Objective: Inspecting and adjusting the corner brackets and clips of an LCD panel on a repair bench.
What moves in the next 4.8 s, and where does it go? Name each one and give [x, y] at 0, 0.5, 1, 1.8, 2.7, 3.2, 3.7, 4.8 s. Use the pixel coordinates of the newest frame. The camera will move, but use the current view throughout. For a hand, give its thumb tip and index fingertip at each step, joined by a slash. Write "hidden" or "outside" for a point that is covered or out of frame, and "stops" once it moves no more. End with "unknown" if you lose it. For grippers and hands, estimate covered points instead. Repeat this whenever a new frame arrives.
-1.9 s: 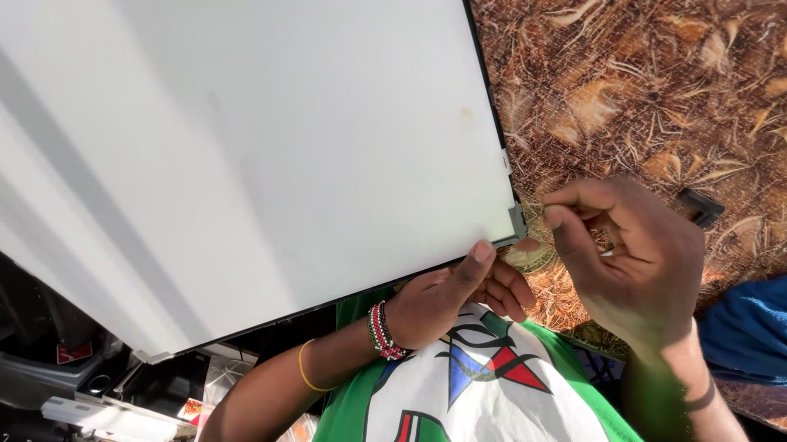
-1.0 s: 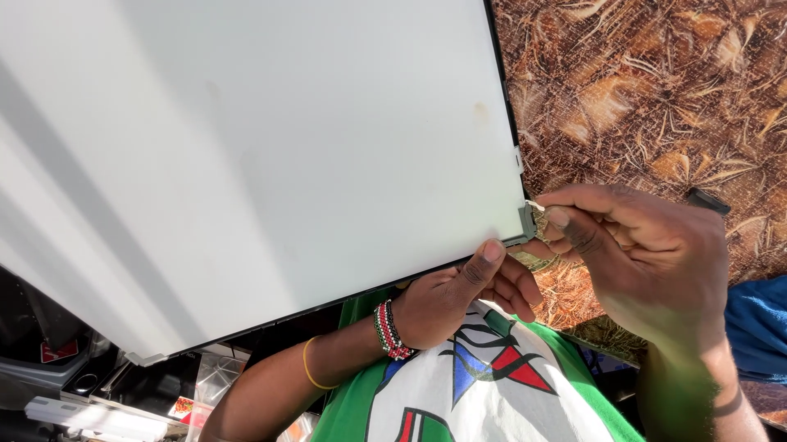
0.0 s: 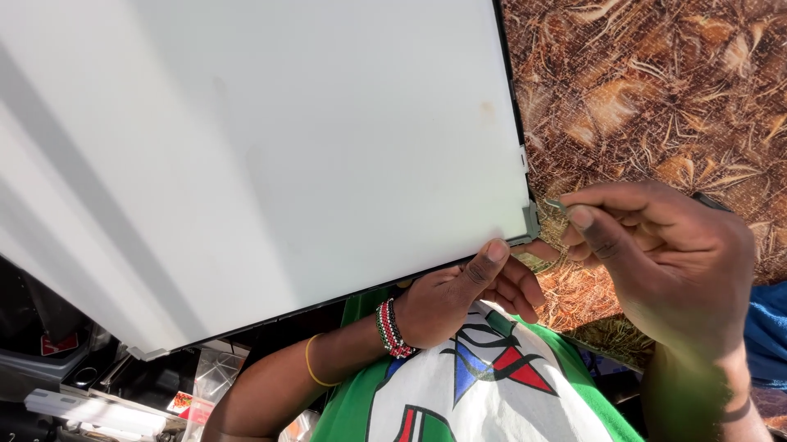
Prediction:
white LCD panel: [262, 142] [263, 145] [263, 144] [261, 148] [242, 141] [239, 139] [244, 139] [255, 158]
small metal pry tool: [556, 205] [541, 205] [538, 207] [533, 211] [527, 212] [608, 192] [708, 167] hidden
left hand: [498, 246]/[551, 258] [498, 247]/[550, 261] [499, 247]/[548, 265] [499, 247]/[542, 277] [497, 248]/[536, 304] [498, 249]/[537, 306] [497, 252]/[552, 254] [471, 245]/[529, 259]
right hand: [573, 217]/[572, 200] [558, 220]/[553, 201] [556, 219]/[551, 200] [543, 221]/[550, 212] [525, 221]/[539, 207] [530, 220]/[541, 231] [679, 207]/[667, 192] [585, 224]/[597, 220]

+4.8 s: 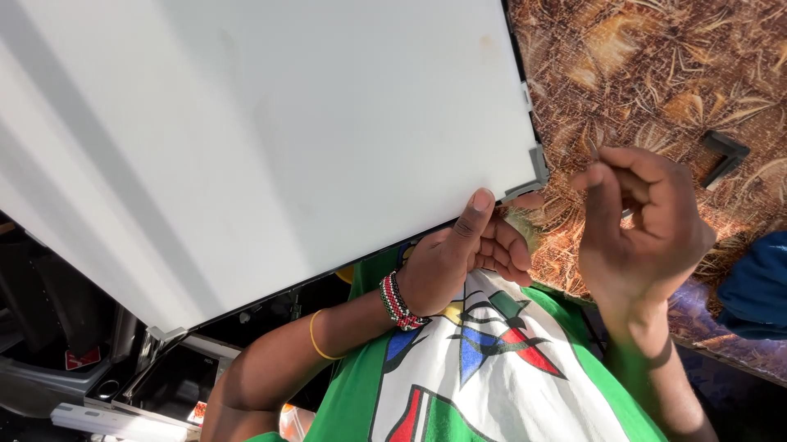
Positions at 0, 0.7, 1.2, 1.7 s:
white LCD panel: [264, 120] [233, 94] [183, 75] [150, 9]
grey L-shaped corner bracket: [539, 176] [529, 183] [535, 202] [563, 178]
left hand: [481, 194]/[541, 213] [487, 334]/[512, 276] [32, 322]/[41, 288] [113, 306]/[189, 256]
right hand: [595, 162]/[607, 156] [531, 179]/[531, 184] [544, 182]/[542, 173] [640, 145]/[643, 119]

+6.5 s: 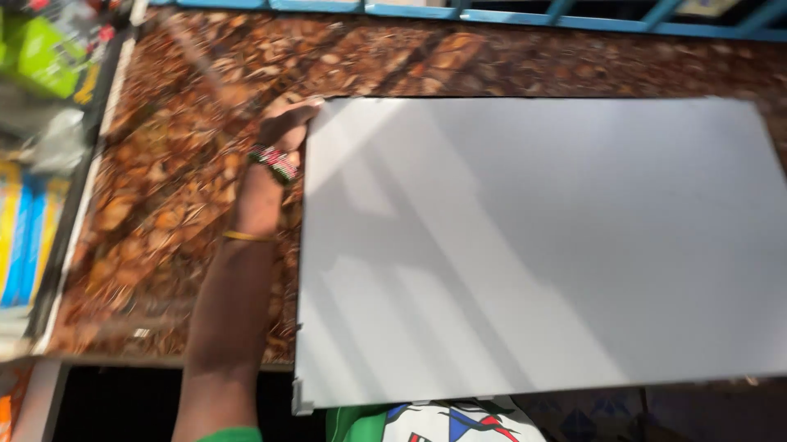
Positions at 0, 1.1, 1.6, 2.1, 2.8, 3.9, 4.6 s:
white LCD panel: [541, 246] [522, 246] [541, 253] [548, 251] [546, 256] [534, 255] [542, 253]
left hand: [319, 102]/[301, 110] [629, 140]/[614, 125] [728, 106]/[703, 104] [730, 119]/[698, 112] [734, 116]/[683, 111] [761, 125]/[709, 105] [748, 135]/[702, 114]
right hand: [744, 308]/[766, 287] outside outside outside/[774, 356] outside/[761, 363] outside/[754, 364] outside/[762, 357]

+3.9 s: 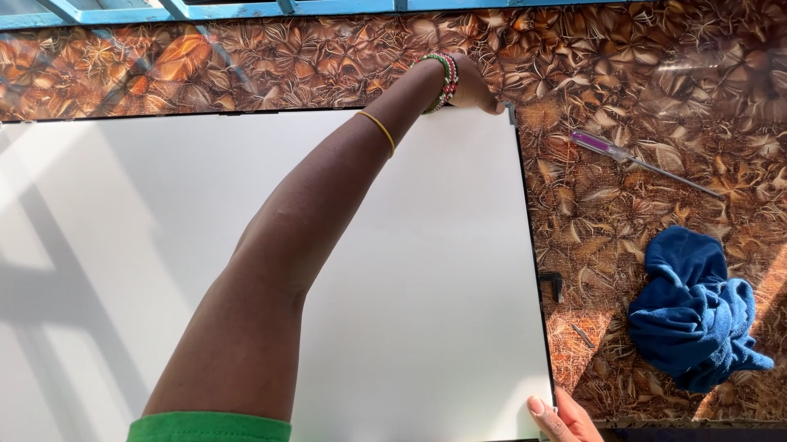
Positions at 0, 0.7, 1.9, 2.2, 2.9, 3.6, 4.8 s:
white LCD panel: [252, 280] [256, 278] [262, 273] [267, 280] [327, 335] [314, 355] [298, 393]
left hand: [507, 111]/[478, 88] [507, 122]/[479, 97] [523, 116]/[483, 106] [489, 202]/[478, 173] outside outside [457, 371]/[507, 357]
right hand: [531, 395]/[527, 373] [531, 397]/[524, 369] [532, 398]/[501, 390] [522, 413]/[499, 395] [545, 359]/[520, 329] [538, 407]/[530, 398] [585, 317]/[584, 314]

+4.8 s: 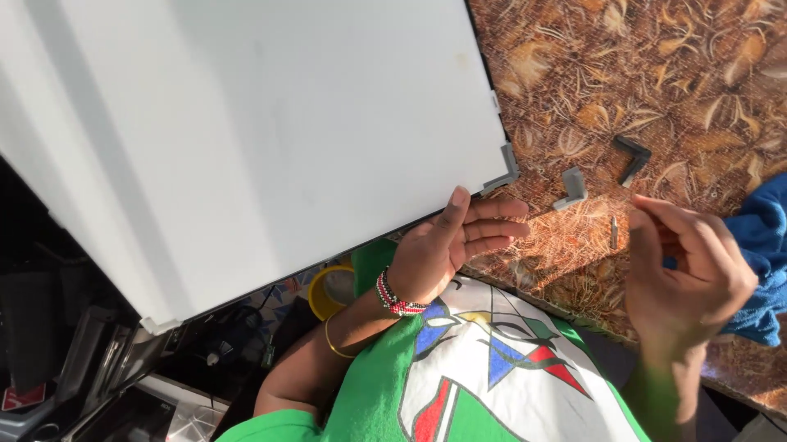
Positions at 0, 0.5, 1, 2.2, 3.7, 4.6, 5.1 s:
white LCD panel: [252, 123] [301, 116] [263, 119] [283, 152] stops
small metal pry tool: [614, 232] [605, 228] [597, 239] [479, 177] [527, 143] [503, 136] [501, 136]
left hand: [459, 192]/[520, 209] [468, 186]/[522, 207] [467, 181]/[525, 210] [466, 188]/[513, 199] [462, 176]/[523, 190] stops
right hand: [643, 209]/[644, 205] [614, 240]/[621, 237] [595, 242]/[597, 236] [492, 183]/[498, 172] [536, 149]/[544, 143] [520, 138]/[515, 129] [549, 134]/[508, 130]

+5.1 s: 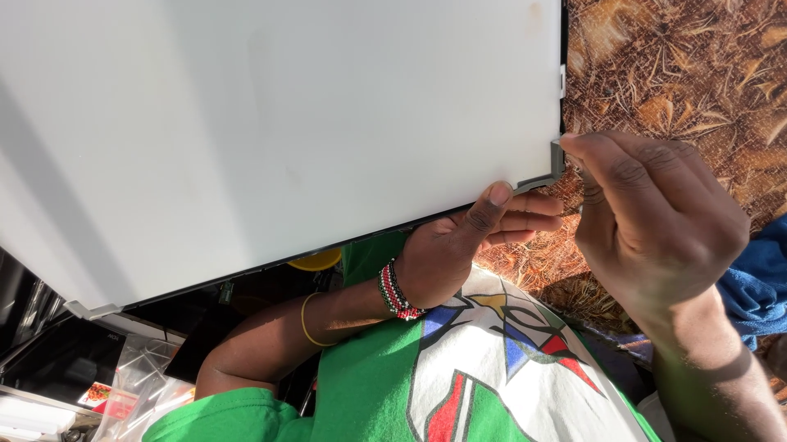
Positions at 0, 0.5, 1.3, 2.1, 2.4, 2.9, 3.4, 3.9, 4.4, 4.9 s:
white LCD panel: [268, 123] [256, 125] [210, 128] [203, 142] [196, 142] [200, 142] [203, 122] [205, 113] [196, 113] [205, 109]
grey L-shaped corner bracket: [555, 172] [555, 172] [555, 172] [555, 172] [555, 172] [555, 172] [555, 172] [555, 172] [571, 184] [615, 255]
small metal pry tool: [558, 140] [550, 162] [538, 196] [537, 207] [585, 202] [560, 213] [553, 201] [558, 207] [644, 228] hidden
left hand: [499, 190]/[556, 207] [500, 194]/[558, 212] [519, 225]/[558, 215] [503, 212]/[554, 221] [503, 221]/[554, 226] [506, 215]/[558, 225] [504, 206]/[550, 198] [512, 205]/[551, 206] [515, 214]/[561, 219] [550, 301]/[571, 250]
right hand: [622, 151]/[574, 138] [619, 164]/[613, 151] [540, 204]/[557, 198] [546, 216]/[556, 200] [610, 226]/[623, 221] [587, 221]/[578, 219] [557, 202]/[569, 221] [570, 208]/[572, 201] [598, 211]/[597, 190] [643, 271]/[633, 270]

